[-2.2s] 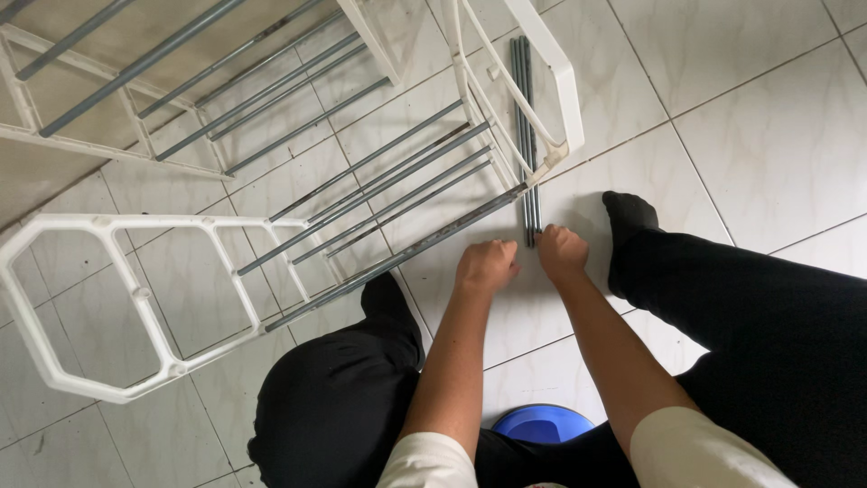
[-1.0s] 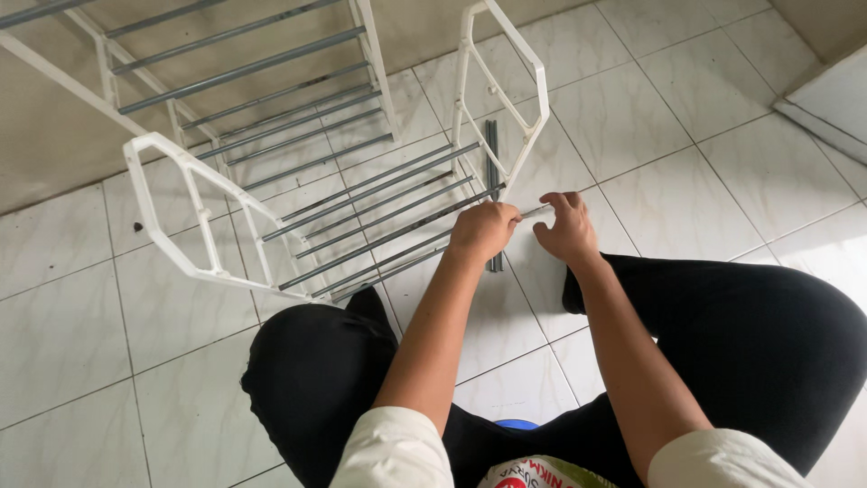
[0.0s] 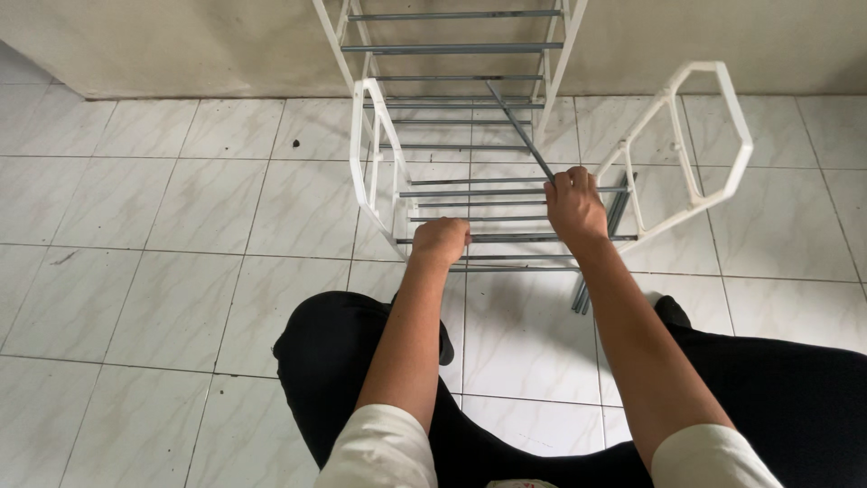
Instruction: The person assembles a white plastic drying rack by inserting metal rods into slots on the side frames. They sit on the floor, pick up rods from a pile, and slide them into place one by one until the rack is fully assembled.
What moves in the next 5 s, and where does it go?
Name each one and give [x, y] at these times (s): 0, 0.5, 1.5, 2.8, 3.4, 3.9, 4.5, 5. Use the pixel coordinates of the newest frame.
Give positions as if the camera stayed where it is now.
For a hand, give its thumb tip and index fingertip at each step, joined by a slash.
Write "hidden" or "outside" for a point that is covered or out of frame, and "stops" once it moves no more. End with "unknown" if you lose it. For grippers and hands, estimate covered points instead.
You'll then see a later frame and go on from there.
white plastic rack with metal rods: [508, 210] [508, 222] [510, 240] [522, 246] stops
gray metal rod: [531, 146] [543, 165] [537, 164] [552, 201] [554, 203] stops
left hand: [464, 240]/[462, 242] [440, 198]/[431, 201] [416, 188]/[404, 199] [414, 184]/[411, 194] stops
right hand: [546, 185]/[558, 183] [554, 197]/[565, 207] [528, 166]/[530, 183] [486, 191]/[494, 184] [487, 185]/[496, 199] [475, 187]/[490, 205] [463, 186]/[482, 204] [455, 191]/[468, 187]

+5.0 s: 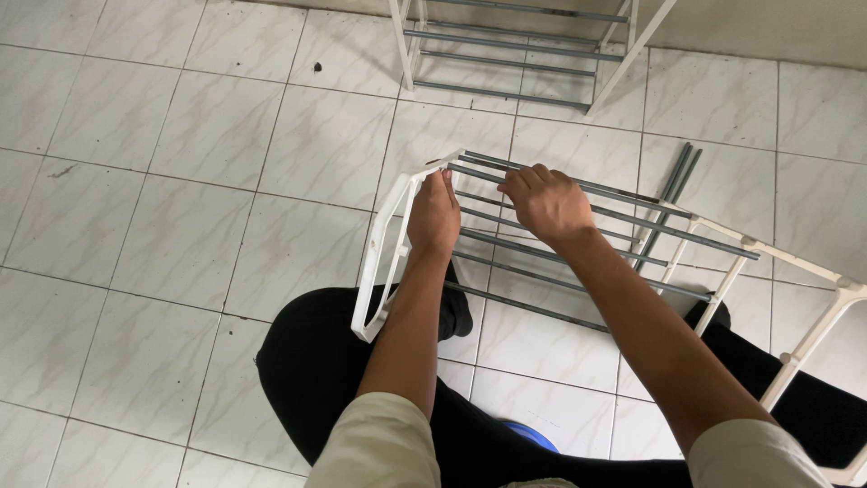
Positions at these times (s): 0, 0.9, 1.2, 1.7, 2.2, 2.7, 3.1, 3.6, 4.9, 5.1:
gray metal rod: [603, 210] [599, 214] [598, 212] [600, 214] [599, 215] [604, 216] [606, 216] [604, 214] [596, 198] [584, 193]
left hand: [447, 171]/[443, 177] [448, 172]/[444, 179] [447, 172]/[444, 176] [448, 173]/[446, 176] [447, 172]/[444, 178] [449, 175]/[444, 180] [450, 175]/[443, 176] [451, 173]/[444, 177] [450, 165]/[441, 164] [452, 165]/[435, 160]
right hand: [497, 186]/[512, 182] [493, 187]/[497, 182] [492, 189]/[505, 170] [496, 186]/[499, 188] [495, 185]/[497, 192] [502, 189]/[500, 174] [499, 182]/[498, 188] [481, 185]/[502, 184] [639, 221]/[647, 222] [730, 251]/[760, 261]

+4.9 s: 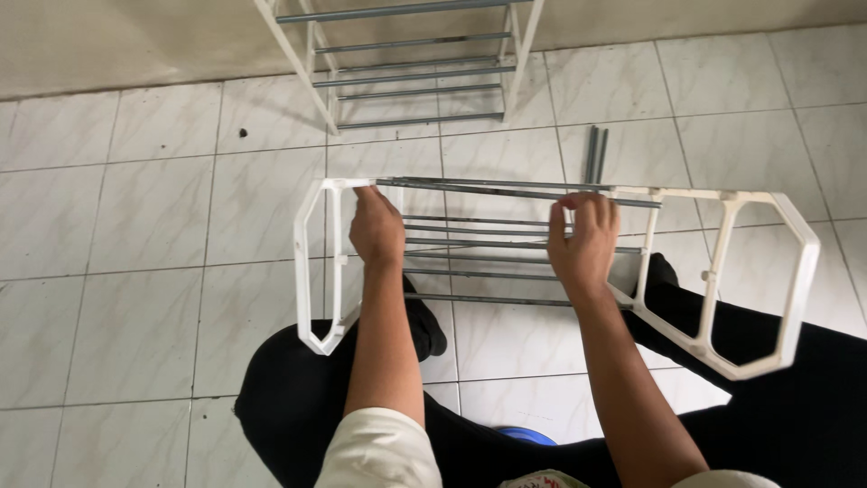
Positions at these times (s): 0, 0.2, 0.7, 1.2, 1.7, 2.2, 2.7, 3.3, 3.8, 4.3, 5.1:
white plastic rack with metal rods: [494, 244] [496, 246] [511, 244] [519, 247] [523, 255] [518, 256] [513, 254] [509, 258] [504, 252] [499, 250] [481, 223]
gray metal rod: [516, 192] [506, 190] [515, 196] [509, 206] [509, 203] [503, 207] [505, 206] [506, 210] [501, 208] [499, 203] [485, 177]
left hand: [378, 190]/[370, 191] [380, 190]/[364, 189] [405, 211]/[354, 196] [622, 219]/[617, 191] [621, 199]/[610, 195] [608, 200]/[604, 196] [611, 199]/[595, 189] [599, 203]/[571, 208] [593, 198]/[566, 203] [594, 194]/[567, 199] [563, 288]/[560, 225]
right hand: [558, 205]/[565, 204] [644, 215]/[671, 217] [663, 179]/[662, 180] [672, 177]/[667, 180] [676, 186]/[669, 188] [673, 187]/[665, 189] [625, 185]/[644, 189] [621, 179]/[629, 197] [622, 178]/[624, 198] [625, 173]/[625, 195] [581, 204]/[633, 182]

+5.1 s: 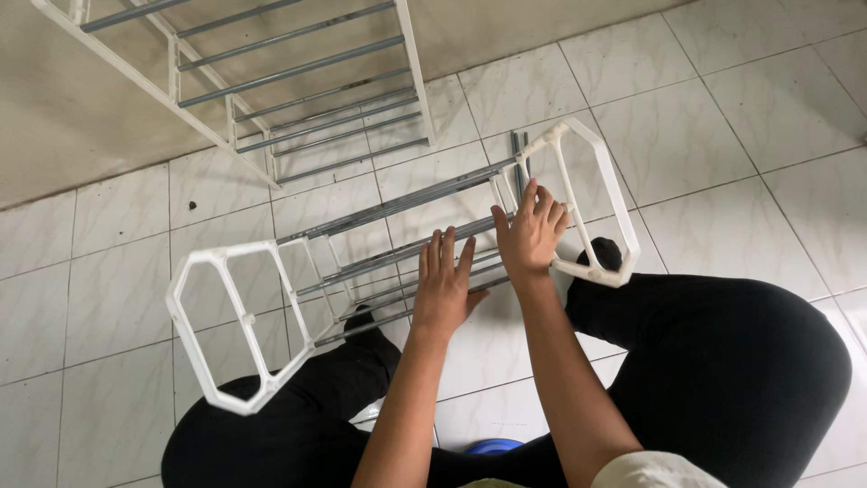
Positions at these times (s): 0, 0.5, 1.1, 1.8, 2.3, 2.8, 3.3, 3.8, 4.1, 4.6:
white plastic rack with metal rods: [400, 247] [385, 227] [396, 224] [396, 224] [396, 224] [396, 224] [396, 224] [396, 224] [396, 224] [405, 214]
gray metal rod: [397, 203] [385, 173] stops
gray metal rod: hidden hidden hidden [528, 212] [533, 216] [544, 248] [547, 208] [489, 201] [424, 197] [414, 203]
left hand: [489, 292]/[472, 234] [465, 248]/[459, 230] [516, 305]/[513, 293] [497, 304]/[502, 293] [506, 297]/[513, 279] [534, 255]/[528, 252] [510, 190]/[492, 192] [307, 300]/[291, 302] [263, 312]/[236, 305] [253, 286]/[244, 278]
right hand: [494, 210]/[534, 180] [471, 245]/[471, 235] [549, 268]/[551, 268] [525, 296]/[536, 300] [525, 282]/[521, 292] [555, 240]/[541, 242] [575, 228]/[582, 217] [386, 209]/[418, 194] [323, 229]/[364, 218] [317, 250]/[356, 231]

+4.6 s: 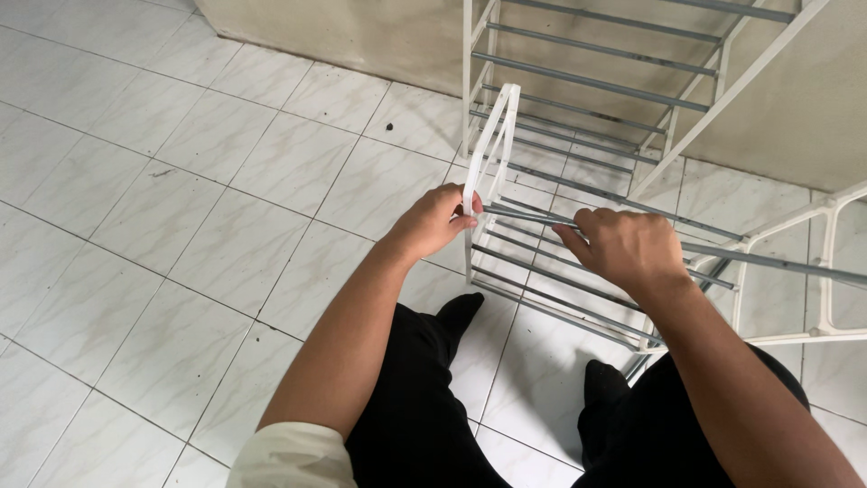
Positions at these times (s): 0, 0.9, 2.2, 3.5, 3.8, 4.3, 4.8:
gray metal rod: [677, 245] [674, 244] [642, 254] [646, 254] [647, 251] [640, 268] [651, 257]
left hand: [476, 222]/[473, 212] [480, 206]/[475, 191] [476, 212]/[471, 196] [479, 206]/[474, 185] [480, 202]/[465, 204] [478, 206]/[470, 209] [483, 209]/[475, 210]
right hand: [559, 229]/[596, 235] [559, 224]/[594, 233] [549, 233]/[559, 232] [535, 221]/[548, 230] [523, 220]/[542, 215] [523, 219]/[541, 233] [518, 217]/[540, 230]

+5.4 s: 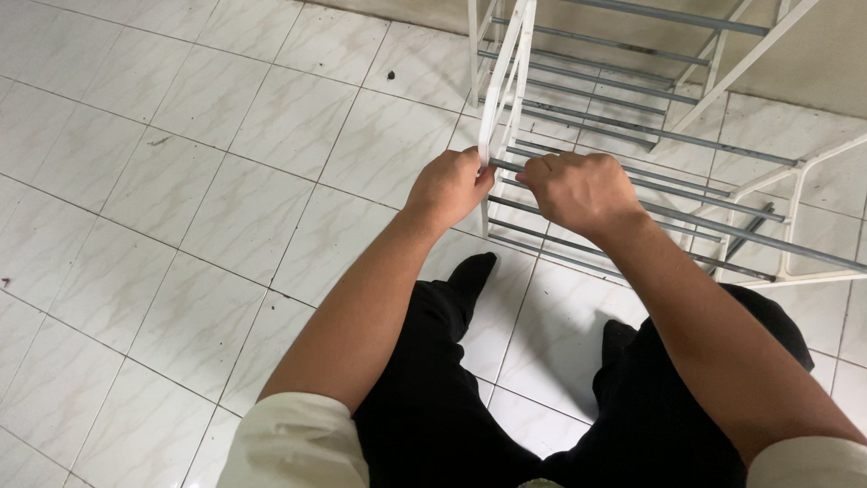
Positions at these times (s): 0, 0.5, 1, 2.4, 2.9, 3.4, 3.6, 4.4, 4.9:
white plastic rack with metal rods: [633, 190] [630, 192] [630, 195] [630, 212] [672, 202] [713, 195] [723, 196] [723, 213] [704, 209]
gray metal rod: [680, 217] [676, 220] [682, 228] [657, 216] [686, 209] [689, 217] [698, 224] [698, 232] [685, 226]
left hand: [487, 174]/[482, 173] [494, 175]/[486, 174] [492, 178]/[479, 179] [621, 281]/[602, 262] [744, 274]/[755, 267] [849, 303]/outside outside outside [812, 267]/[782, 258]
right hand: [519, 179]/[547, 184] [517, 191]/[544, 181] [516, 182]/[543, 189] [773, 173]/[789, 167] outside outside outside outside [847, 284]/outside

